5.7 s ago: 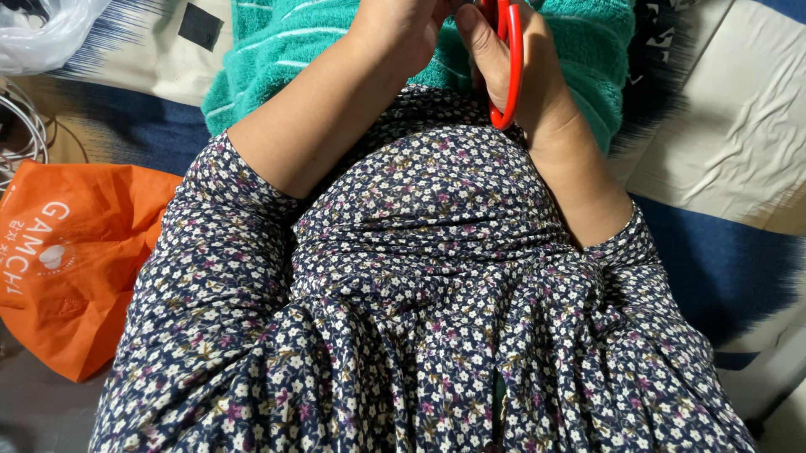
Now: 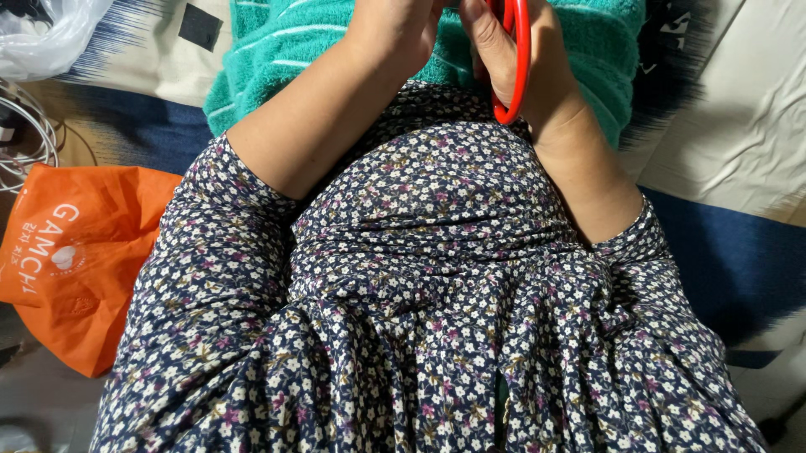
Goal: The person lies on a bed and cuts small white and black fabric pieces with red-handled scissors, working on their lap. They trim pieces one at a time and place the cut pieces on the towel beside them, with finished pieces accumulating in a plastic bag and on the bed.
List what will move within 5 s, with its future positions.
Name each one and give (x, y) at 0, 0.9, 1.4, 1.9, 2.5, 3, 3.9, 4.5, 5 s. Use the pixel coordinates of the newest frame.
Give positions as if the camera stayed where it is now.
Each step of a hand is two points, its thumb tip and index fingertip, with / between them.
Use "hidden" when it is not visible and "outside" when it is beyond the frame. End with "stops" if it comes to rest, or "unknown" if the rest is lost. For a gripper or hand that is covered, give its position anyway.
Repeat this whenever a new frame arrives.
red-handled scissors: (511, 28) (507, 28) (510, 24) (500, 4) outside outside (502, 0) (508, 4) (530, 22)
right hand: (470, 9)/(469, 25) (514, 25)/(471, 26) (527, 14)/(475, 36) (514, 25)/(461, 3) (506, 40)/outside (510, 21)/outside (495, 31)/(461, 26) (494, 32)/(480, 47) (510, 52)/(500, 72)

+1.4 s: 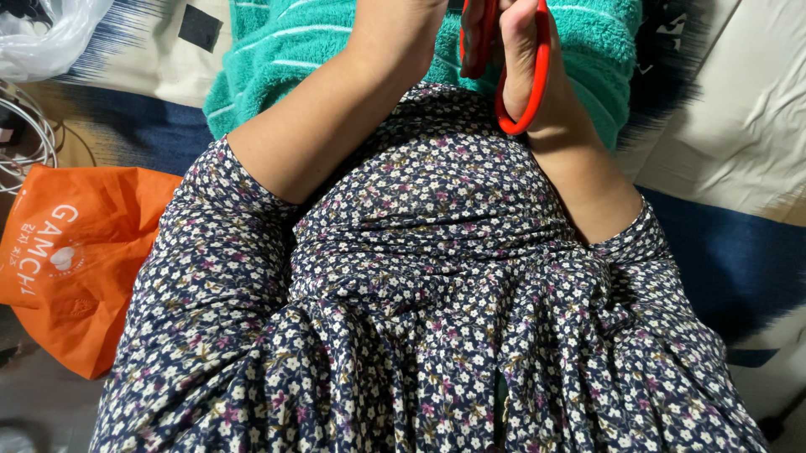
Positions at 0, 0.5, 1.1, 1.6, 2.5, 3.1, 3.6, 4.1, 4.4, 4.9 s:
red-handled scissors: (509, 25) (498, 6) (502, 0) outside (500, 1) (506, 5) (528, 23) (560, 18) (529, 45) (531, 40)
right hand: (525, 15)/(473, 37) (512, 26)/(459, 4) (504, 41)/outside (508, 22)/outside (493, 32)/(460, 27) (492, 33)/(478, 48) (509, 53)/(498, 73) (538, 56)/(513, 72) (499, 104)/(492, 73) (502, 104)/(502, 11)

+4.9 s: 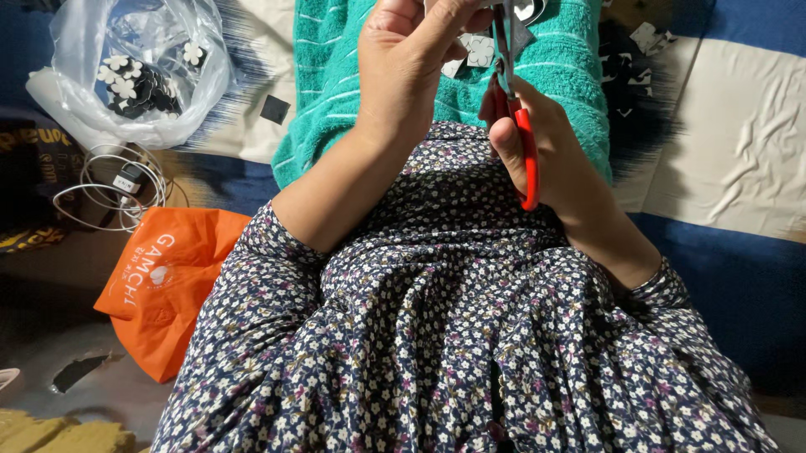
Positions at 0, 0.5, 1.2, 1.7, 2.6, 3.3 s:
red-handled scissors: (508, 88) (506, 91) (507, 90) (507, 86) (505, 74) (506, 71)
left hand: outside (457, 1)/(464, 5) outside/(466, 1) (470, 6)/(472, 16) stops
right hand: (491, 133)/(486, 72) (490, 133)/(484, 113) (495, 113)/(491, 130) (492, 104)/(492, 118) (497, 84)/(492, 108) (498, 82)/(493, 109)

